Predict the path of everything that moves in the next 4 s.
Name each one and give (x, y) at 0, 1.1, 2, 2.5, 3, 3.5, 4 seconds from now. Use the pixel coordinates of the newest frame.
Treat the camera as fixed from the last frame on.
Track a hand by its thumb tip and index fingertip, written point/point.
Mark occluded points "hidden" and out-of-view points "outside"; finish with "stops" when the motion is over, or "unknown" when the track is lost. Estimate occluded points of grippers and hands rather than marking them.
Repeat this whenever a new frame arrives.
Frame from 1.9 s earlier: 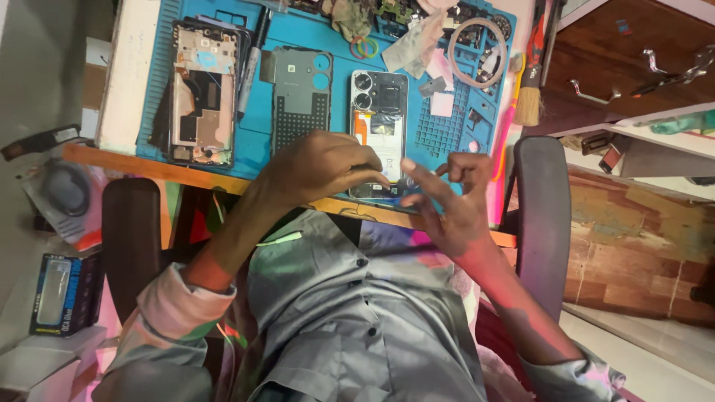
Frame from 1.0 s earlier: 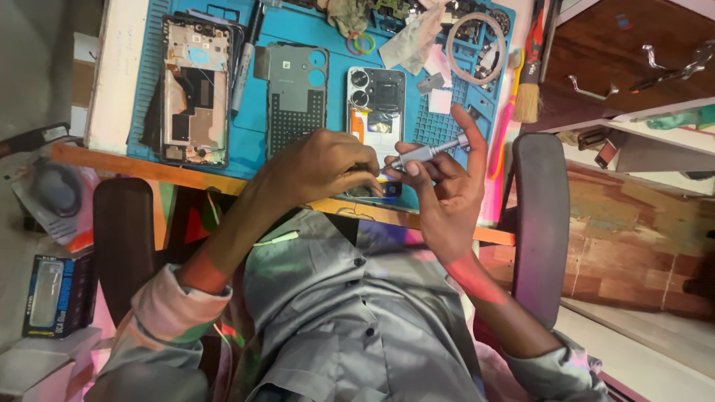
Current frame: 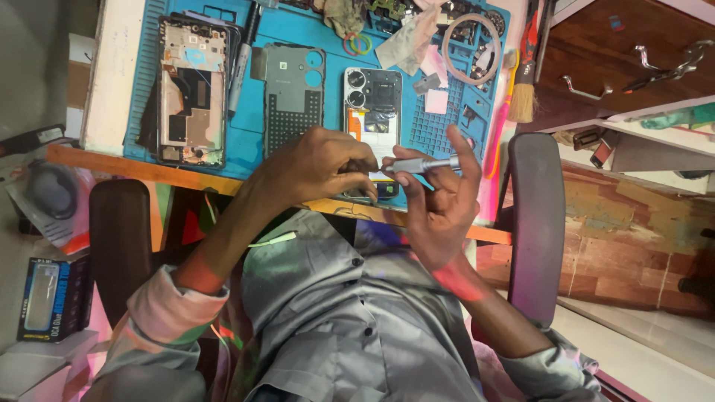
silver precision screwdriver: (419, 165) (404, 178) (391, 190) (380, 123) (339, 96) (373, 42) (396, 121)
left hand: (369, 185)/(373, 164) (364, 191)/(373, 164) (322, 88)/(314, 83) (278, 69)/(267, 58) (265, 48)/(255, 45) (275, 68)/(271, 62) (365, 150)/(358, 133)
right hand: (405, 175)/(453, 128) (404, 183)/(420, 143) (415, 191)/(387, 168) (370, 139)/(400, 72) (336, 97)/(364, 29) (359, 55)/(391, 2) (392, 127)/(418, 86)

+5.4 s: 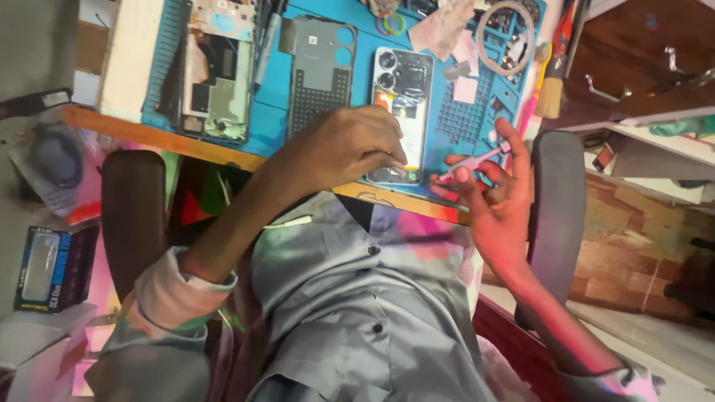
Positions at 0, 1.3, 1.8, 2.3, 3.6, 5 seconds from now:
left hand: (391, 164)/(395, 161) (399, 188)/(416, 184) (399, 189)/(414, 189) (396, 189)/(410, 189) (397, 191)/(413, 187) (402, 184)/(415, 182)

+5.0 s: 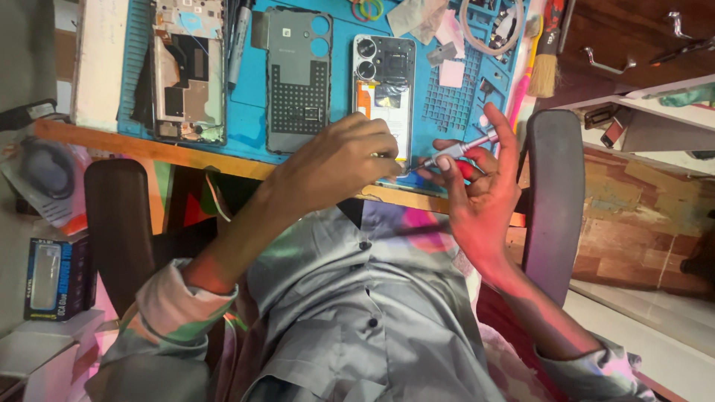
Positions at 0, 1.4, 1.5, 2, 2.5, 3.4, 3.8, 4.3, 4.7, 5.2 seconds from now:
silver precision screwdriver: (452, 152) (445, 146) (444, 146) (445, 147) (446, 147) (449, 150) (450, 153) (429, 167) (430, 170) (423, 169)
left hand: (385, 174)/(399, 171) (380, 174)/(393, 172) (380, 174)/(394, 172) (378, 174)/(392, 173) (379, 174)/(393, 173) (384, 179)/(395, 175) (383, 178)/(393, 174) (370, 153)/(373, 149) (372, 159)/(368, 148) (370, 153)/(369, 144)
right hand: (445, 159)/(490, 109) (434, 156)/(468, 104) (433, 158)/(468, 105) (435, 159)/(471, 104) (435, 158)/(473, 103) (435, 162)/(482, 106) (431, 167)/(482, 111) (434, 181)/(431, 163) (432, 185)/(430, 153) (444, 177)/(421, 154)

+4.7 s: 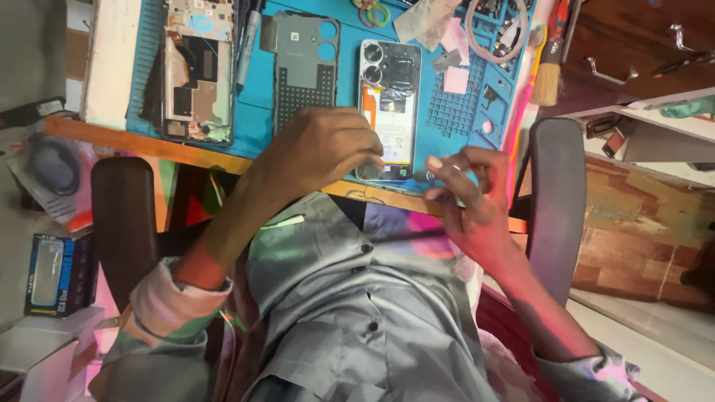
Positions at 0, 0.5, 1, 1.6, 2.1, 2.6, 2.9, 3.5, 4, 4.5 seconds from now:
silver precision screwdriver: (431, 174) (425, 173) (427, 174) (426, 174) (424, 168) (429, 128) (433, 130) (436, 152) (424, 163) (402, 173)
left hand: (375, 163)/(371, 152) (372, 157)/(372, 148) (374, 151)/(374, 144) (373, 148)/(375, 141) (377, 157)/(378, 146) (377, 156)/(379, 141) (370, 148)/(377, 140) stops
right hand: (433, 189)/(432, 158) (445, 181)/(423, 159) (430, 181)/(434, 155) (436, 185)/(430, 161) (427, 175)/(439, 135) (416, 137)/(475, 84) (418, 141)/(477, 89) (426, 166)/(464, 107) (425, 171)/(452, 123) (420, 178)/(417, 152)

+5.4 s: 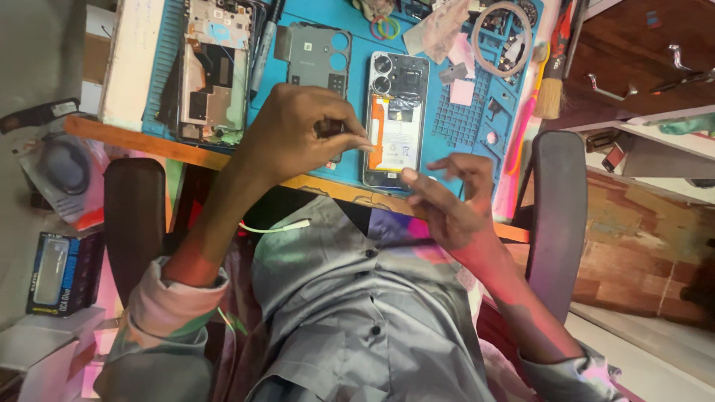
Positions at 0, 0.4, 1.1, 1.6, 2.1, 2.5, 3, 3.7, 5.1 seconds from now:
silver precision screwdriver: (410, 184) (412, 178) (409, 178) (425, 151) (421, 156) (423, 168) (412, 171) (402, 178) (457, 146)
left hand: (363, 145)/(356, 133) (373, 152)/(374, 143) (376, 175)/(378, 168) (377, 174)/(380, 164) (379, 176)/(380, 164) (371, 170)/(389, 145) (372, 173)/(389, 149) (334, 100)/(335, 83) (357, 145)/(382, 118)
right hand: (416, 194)/(410, 167) (419, 187)/(412, 166) (429, 179)/(416, 151) (420, 160)/(467, 105) (423, 165)/(463, 117) (430, 177)/(456, 130) (422, 179)/(433, 140) (396, 199)/(399, 165) (454, 155)/(485, 107)

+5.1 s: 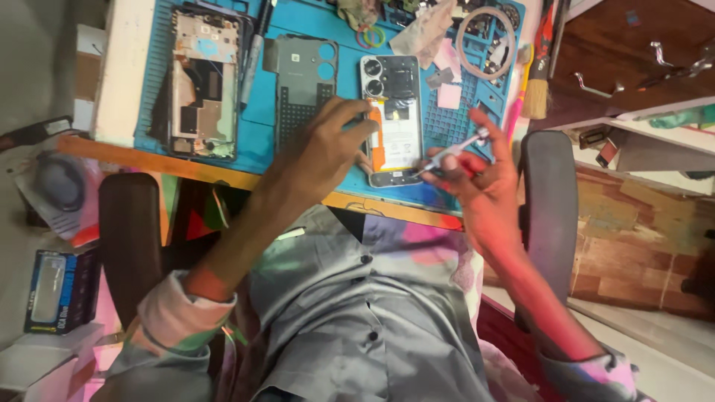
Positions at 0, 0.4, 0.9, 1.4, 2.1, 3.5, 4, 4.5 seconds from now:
silver precision screwdriver: (450, 152) (422, 148) (414, 153) (411, 155) (413, 153) (423, 155) (421, 154) (404, 173)
left hand: (352, 154)/(376, 127) (365, 152)/(373, 133) (366, 170)/(373, 150) (363, 176)/(372, 171) (367, 183)/(374, 176) (375, 189)/(376, 172) (366, 184)/(377, 164) (366, 182)/(376, 164)
right hand: (447, 161)/(475, 113) (413, 161)/(439, 108) (406, 163)/(433, 108) (404, 162)/(433, 109) (407, 161)/(436, 107) (414, 164)/(457, 112) (411, 164)/(447, 112) (399, 184)/(415, 147)

